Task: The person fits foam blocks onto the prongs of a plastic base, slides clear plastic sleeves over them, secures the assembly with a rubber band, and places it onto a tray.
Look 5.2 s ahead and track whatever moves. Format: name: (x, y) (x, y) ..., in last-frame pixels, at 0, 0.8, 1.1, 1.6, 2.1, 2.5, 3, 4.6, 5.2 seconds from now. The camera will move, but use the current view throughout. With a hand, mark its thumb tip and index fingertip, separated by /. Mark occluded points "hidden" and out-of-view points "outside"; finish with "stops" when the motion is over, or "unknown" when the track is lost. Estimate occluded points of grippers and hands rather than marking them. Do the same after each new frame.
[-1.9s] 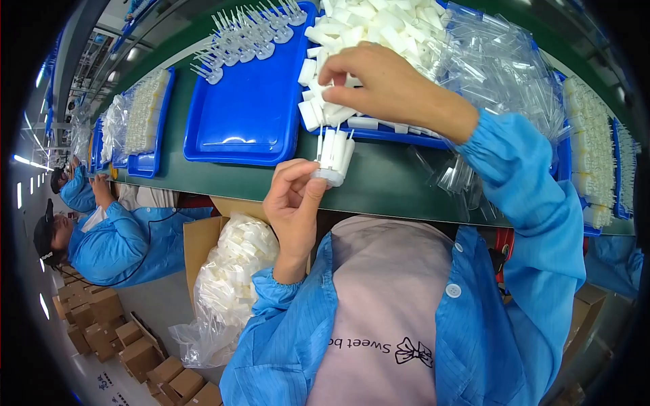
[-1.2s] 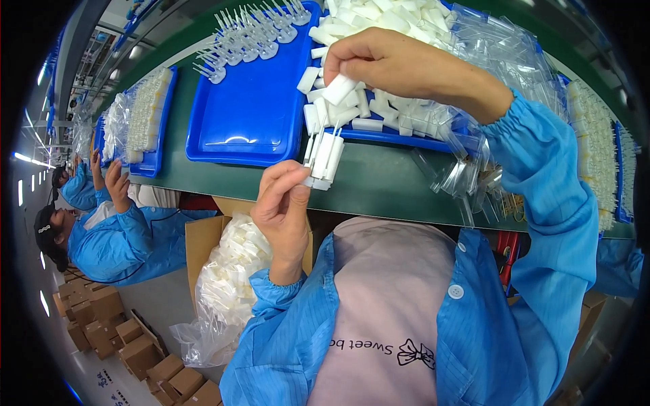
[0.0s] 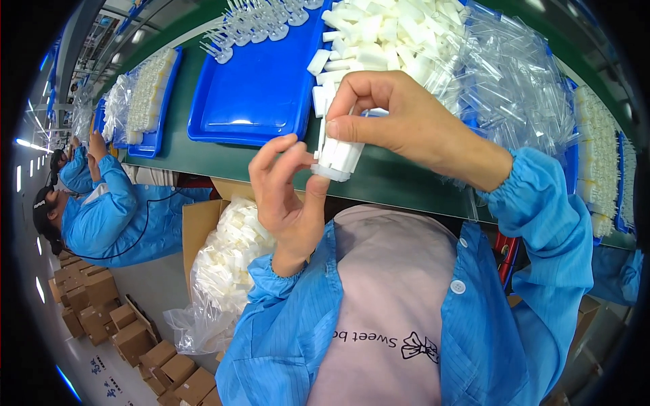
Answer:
pronged plastic base with foam blocks: (336, 156) (330, 149) (349, 149) (353, 155) (353, 152) (353, 154) (331, 151) (379, 179) (407, 184)
white foam block: (335, 150) (330, 138) hidden hidden hidden hidden hidden hidden hidden
white foam block: hidden hidden (343, 86) (349, 106) (345, 140) (350, 151) (327, 141) hidden hidden
white foam block: (318, 62) (318, 62) (318, 62) (318, 62) (318, 62) (318, 62) hidden (392, 141) (422, 172)
left hand: (321, 169)/(304, 147) (316, 170)/(308, 154) (335, 171)/(334, 159) (334, 174)/(333, 162) (340, 177)/(337, 167) (334, 174)/(296, 140) (315, 171)/(312, 159) (353, 209)/(376, 197) (374, 202)/(386, 197)
right hand: (332, 132)/(337, 130) (346, 72)/(342, 57) (340, 66)/(330, 65) (334, 84)/(316, 80) (354, 121)/(328, 87) (358, 141)/(338, 109) (323, 69)/(305, 67) (378, 119)/(382, 125) (415, 165)/(416, 164)

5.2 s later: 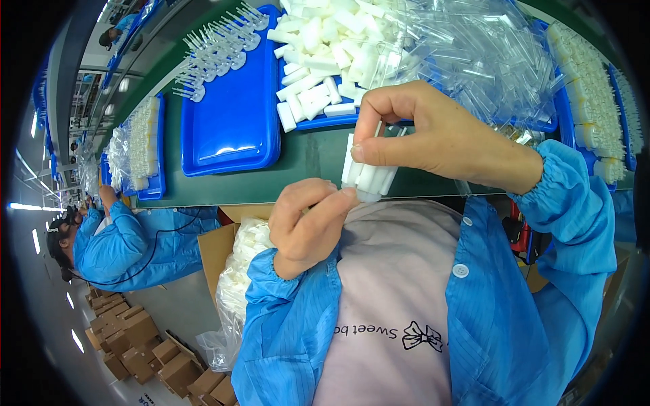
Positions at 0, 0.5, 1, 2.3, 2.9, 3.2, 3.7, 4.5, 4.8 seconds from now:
pronged plastic base with foam blocks: (369, 176) (363, 157) (357, 159) (331, 160) (348, 168) (350, 167) (328, 184) (374, 215) (386, 219)
clear plastic sleeve: hidden hidden hidden hidden (387, 138) (379, 151) (373, 150) (389, 142) (482, 191)
left hand: (350, 199)/(351, 193) (333, 153)/(345, 115) (328, 153)/(356, 131) (302, 164)/(319, 134) (333, 182)/(324, 143) (339, 178)/(329, 141) (331, 227)/(320, 183) (375, 222)/(362, 195) (398, 202)/(389, 180)
right hand: (362, 157)/(369, 154) (365, 161)/(348, 121) (379, 186)/(346, 127) (400, 153)/(382, 137) (385, 153)/(371, 108) (381, 164)/(374, 135) (369, 169)/(374, 131) (393, 157)/(397, 123) (486, 208)/(492, 154)

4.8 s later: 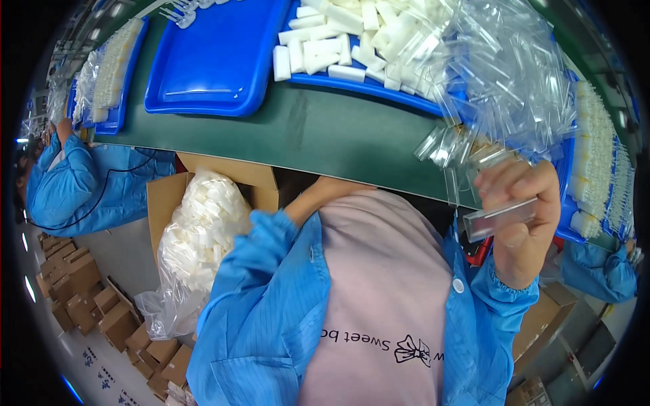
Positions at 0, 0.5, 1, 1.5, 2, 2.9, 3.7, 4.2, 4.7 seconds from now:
pronged plastic base with foam blocks: (365, 209) (380, 218) (392, 225) (404, 280) (429, 242) (426, 204) (423, 212) (425, 213) (450, 198)
clear plastic sleeve: (500, 219) (520, 246) (471, 288) (449, 304) (472, 255) (471, 218) (469, 226) (465, 225) (496, 180)
left hand: (370, 188)/(365, 163) (388, 201)/(392, 178) (395, 242)/(408, 206) (404, 295)/(426, 265) (422, 264)/(441, 227) (425, 230)/(436, 199) (419, 229)/(438, 208) (424, 236)/(434, 200) (440, 208)/(449, 178)
right hand: (502, 240)/(518, 184) (530, 266)/(534, 216) (465, 299)/(493, 272) (440, 304)/(478, 296) (464, 257)/(495, 246) (465, 226)/(491, 208) (459, 240)/(486, 213) (450, 239)/(480, 212) (463, 237)/(518, 184)

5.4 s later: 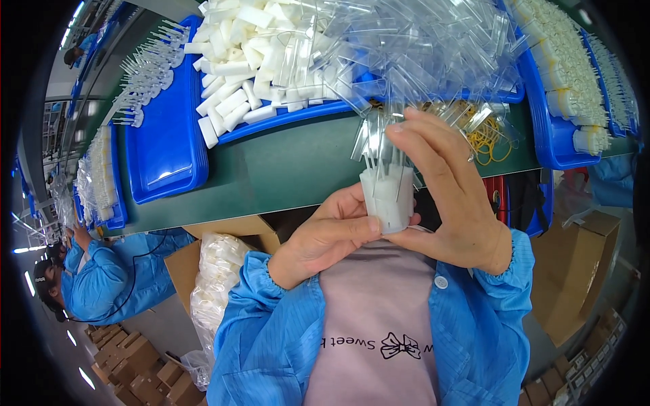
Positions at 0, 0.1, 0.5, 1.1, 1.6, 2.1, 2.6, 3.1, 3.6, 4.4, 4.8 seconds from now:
pronged plastic base with foam blocks: (388, 198) (388, 200) (389, 203) (378, 204) (366, 188) (294, 178) (335, 193) (356, 207) (353, 214) (344, 213) (345, 223)
clear plastic sleeve: (387, 162) (386, 164) (395, 198) (372, 201) (363, 187) (280, 184) hidden hidden hidden hidden hidden
clear plastic sleeve: hidden hidden hidden hidden hidden (404, 175) (450, 191) (433, 215) (439, 226) (397, 228) (403, 232)
left hand: (381, 221)/(404, 189) (381, 222)/(405, 191) (377, 222)/(408, 193) (346, 189)/(404, 186) (343, 197)/(375, 167) (272, 206)/(277, 144) (341, 217)/(330, 173) (356, 235)/(356, 194) (355, 243)/(355, 204) (350, 237)/(347, 202) (353, 244)/(356, 219)
right hand: (398, 223)/(396, 134) (398, 223)/(387, 137) (402, 227)/(386, 167) (397, 244)/(383, 171) (401, 225)/(394, 171) (415, 194)/(424, 181) (453, 209)/(460, 188) (442, 237)/(446, 206) (441, 247)/(485, 195) (404, 251)/(423, 217) (405, 254)/(425, 221)

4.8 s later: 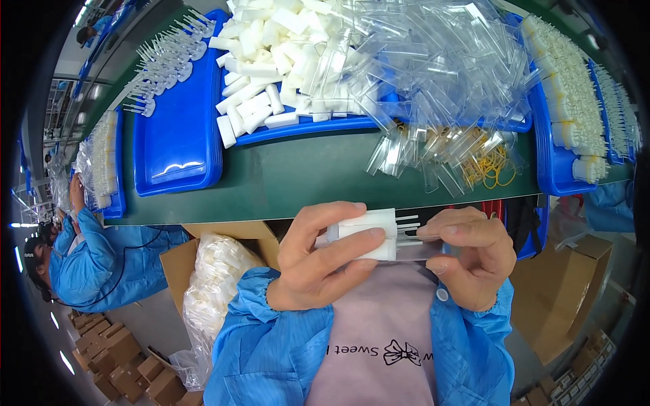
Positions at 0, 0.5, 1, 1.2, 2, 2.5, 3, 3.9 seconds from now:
pronged plastic base with foam blocks: (363, 235) (369, 224) (371, 214) (387, 217) (409, 224) (404, 221) (382, 159) (342, 141)
clear plastic sleeve: (418, 247) (423, 229) (425, 222) (434, 220) (424, 237) (407, 233) (387, 162) (353, 149)
left hand: (367, 256)/(376, 232) (372, 243)/(383, 218) (375, 232)/(385, 207) (381, 240)/(365, 182) (384, 249)/(381, 207) (380, 245)/(377, 202) (351, 213)/(336, 157) (333, 172)/(315, 138)
right hand: (418, 267)/(440, 237) (429, 243)/(442, 214) (427, 237)/(440, 212) (443, 232)/(461, 199) (439, 249)/(454, 241) (424, 248)/(437, 238) (411, 203)/(393, 171) (421, 189)/(400, 168)

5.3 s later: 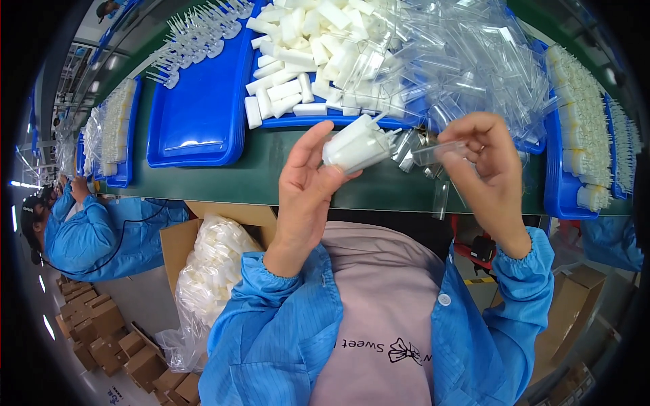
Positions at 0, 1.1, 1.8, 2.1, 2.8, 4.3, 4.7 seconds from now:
pronged plastic base with foam blocks: (356, 146) (378, 186) (385, 189) (383, 185) (381, 189) (418, 201) (416, 204)
clear plastic sleeve: (441, 152) (433, 172) (439, 167) (435, 171) (432, 174) (434, 216) (424, 221)
left hand: (335, 166)/(331, 126) (375, 216)/(367, 175) (383, 217)/(387, 188) (379, 212)/(381, 181) (377, 214)/(382, 187) (390, 231)/(379, 185) (390, 234)/(379, 187)
right hand: (444, 162)/(449, 133) (449, 181)/(455, 152) (456, 177)/(457, 149) (450, 182)/(454, 151) (441, 185)/(447, 156) (455, 218)/(472, 201) (440, 230)/(457, 215)

